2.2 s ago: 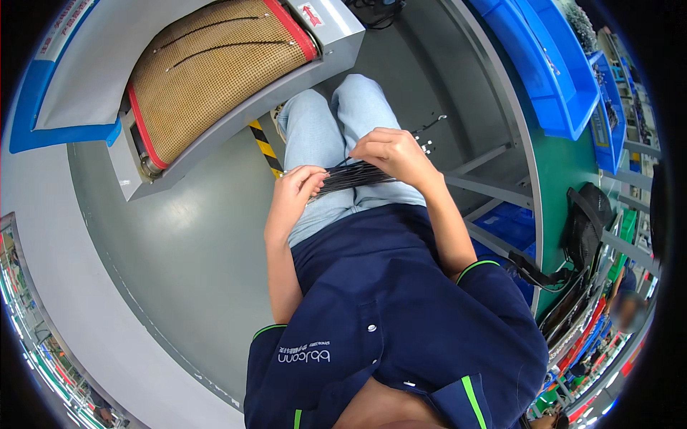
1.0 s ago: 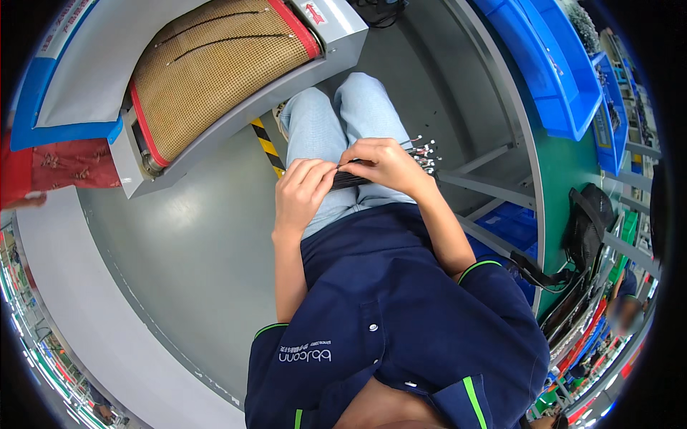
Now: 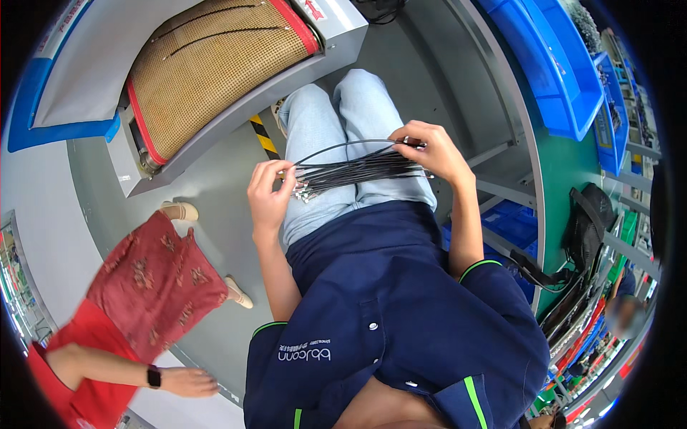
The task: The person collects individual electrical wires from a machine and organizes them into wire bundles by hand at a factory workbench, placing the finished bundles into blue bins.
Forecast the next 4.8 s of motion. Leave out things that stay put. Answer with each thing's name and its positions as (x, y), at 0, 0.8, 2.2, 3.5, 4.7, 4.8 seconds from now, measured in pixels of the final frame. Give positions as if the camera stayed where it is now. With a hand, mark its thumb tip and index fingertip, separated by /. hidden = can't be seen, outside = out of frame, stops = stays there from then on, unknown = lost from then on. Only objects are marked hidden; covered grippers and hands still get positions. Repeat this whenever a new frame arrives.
black cable with metal ends: (352, 143) (328, 149) (313, 150) (262, 111) (196, 30) (196, 30)
left hand: (294, 169)/(290, 164) (322, 153)/(323, 142) (294, 158)/(295, 149) (295, 148)/(292, 135) (289, 156)/(288, 145) (215, 117)/(216, 111)
right hand: (397, 146)/(393, 137) (365, 148)/(366, 141) (376, 143)/(381, 139) (337, 103)/(341, 95) (306, 63)/(306, 56) (328, 102)/(326, 94)

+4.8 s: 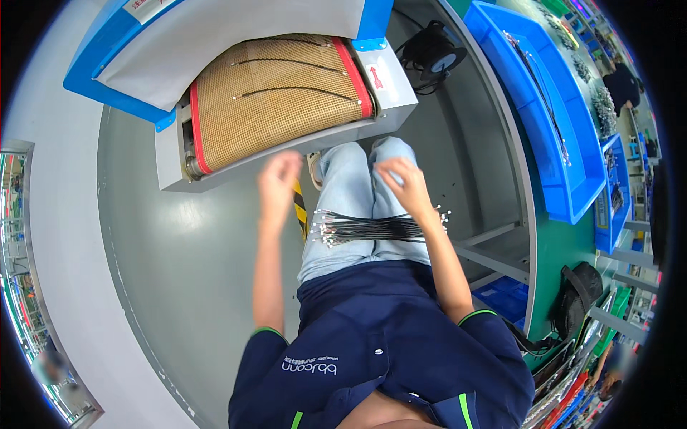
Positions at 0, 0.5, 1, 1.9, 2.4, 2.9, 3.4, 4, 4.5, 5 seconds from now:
black cable with metal ends: (298, 88) (298, 83) (298, 80) (325, 89) stops
black cable with metal ends: hidden hidden hidden hidden (387, 220) (391, 218) (429, 215) (437, 220) (433, 222) (432, 220)
left hand: (295, 161)/(295, 156) (240, 92)/(238, 85) (241, 89)/(239, 86) (326, 197)/(326, 185) (343, 222)/(343, 211) (340, 223)/(341, 220) (382, 219)/(382, 212) (391, 222)/(392, 216) stops
right hand: (380, 173)/(379, 167) (401, 215)/(399, 210) (399, 210)/(398, 205) (399, 222)/(402, 219) (402, 222)/(405, 219) (416, 219)/(416, 215) (402, 219)/(402, 214) stops

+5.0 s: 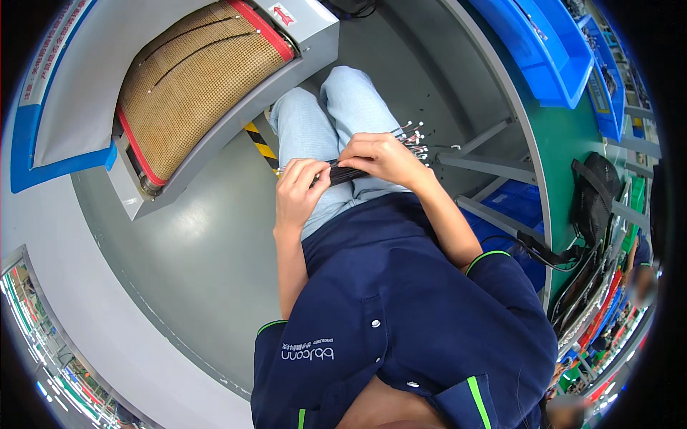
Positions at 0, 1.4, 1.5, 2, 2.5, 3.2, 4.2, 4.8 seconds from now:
black cable with metal ends: (386, 150) (313, 147) (312, 146) (308, 151) (300, 153) (298, 153) (152, 102) (144, 79)
left hand: (325, 171)/(323, 165) (293, 157)/(295, 148) (290, 157)/(293, 148) (285, 161)/(287, 152) (277, 164)/(279, 155) (277, 164)/(280, 155) (296, 181)/(292, 167) (293, 180)/(293, 174)
right hand: (343, 164)/(344, 159) (369, 140)/(370, 134) (366, 140)/(367, 135) (364, 141)/(363, 134) (368, 138)/(367, 132) (367, 140)/(366, 134) (240, 72)/(244, 67) (223, 59)/(225, 51)

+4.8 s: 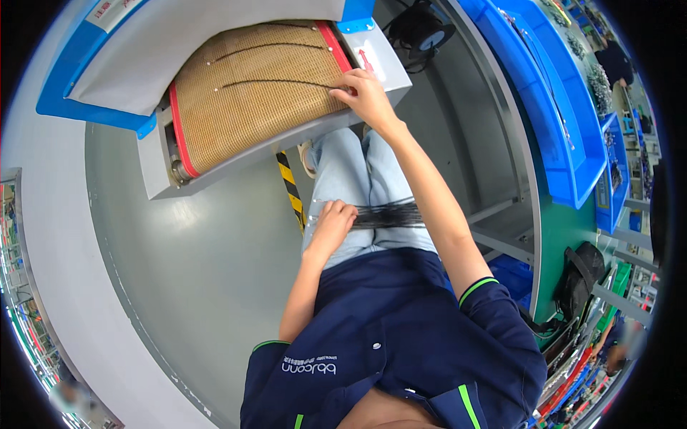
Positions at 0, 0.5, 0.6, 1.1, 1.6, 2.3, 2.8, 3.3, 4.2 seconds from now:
black cable with metal ends: (278, 80) (320, 107) stops
black cable with metal ends: hidden hidden (389, 209) (406, 213) (427, 216) (424, 220) (422, 220) (419, 216) (385, 196)
left hand: (352, 216)/(353, 211) (350, 214)/(347, 209) (344, 217)/(340, 213) (361, 227)/(359, 221) (374, 224)/(372, 219) (377, 227)/(377, 220) (375, 225)/(376, 220) (372, 220)/(373, 216) (315, 213)/(314, 209)
right hand: (333, 94)/(336, 87) (401, 209)/(398, 202) (408, 207)/(405, 201) (415, 214)/(412, 208) (399, 222)/(396, 215) (391, 225)/(390, 219) (390, 222)/(390, 218) (393, 220)/(394, 214) (442, 195)/(442, 191)

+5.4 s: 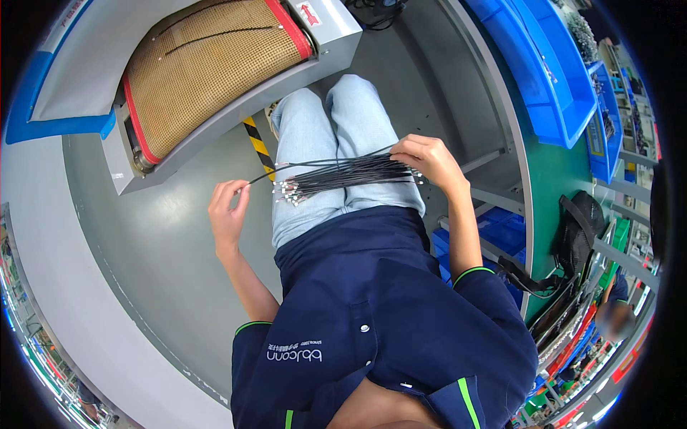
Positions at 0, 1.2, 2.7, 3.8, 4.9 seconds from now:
black cable with metal ends: (324, 164) (327, 162) (228, 42) stops
black cable with metal ends: hidden hidden hidden (427, 154) (442, 150)
right hand: (395, 156)/(395, 151) (397, 158)/(398, 156) (378, 141)/(375, 134) (441, 161)/(438, 154) (398, 160)/(394, 152)

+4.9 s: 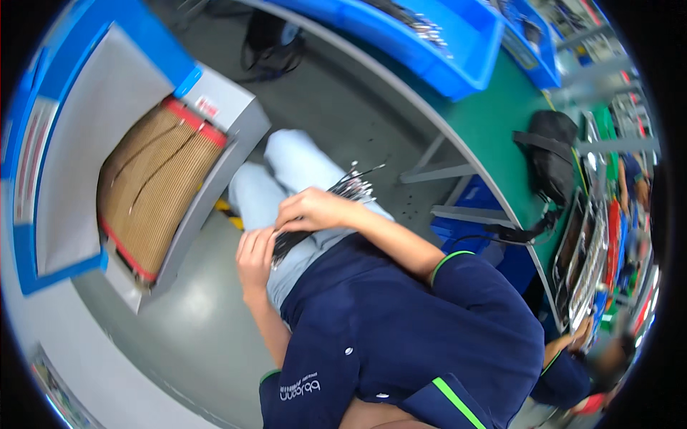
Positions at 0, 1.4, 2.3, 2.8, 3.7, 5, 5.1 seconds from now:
black cable with metal ends: (326, 194) (265, 210) (260, 210) (263, 219) (143, 196) (140, 185) (140, 185)
right hand: (287, 230)/(280, 226) (303, 192)/(298, 186) (301, 186)/(303, 181) (309, 195)/(308, 191) (172, 174)/(175, 166) (283, 228)/(283, 226) (283, 225)/(281, 222)

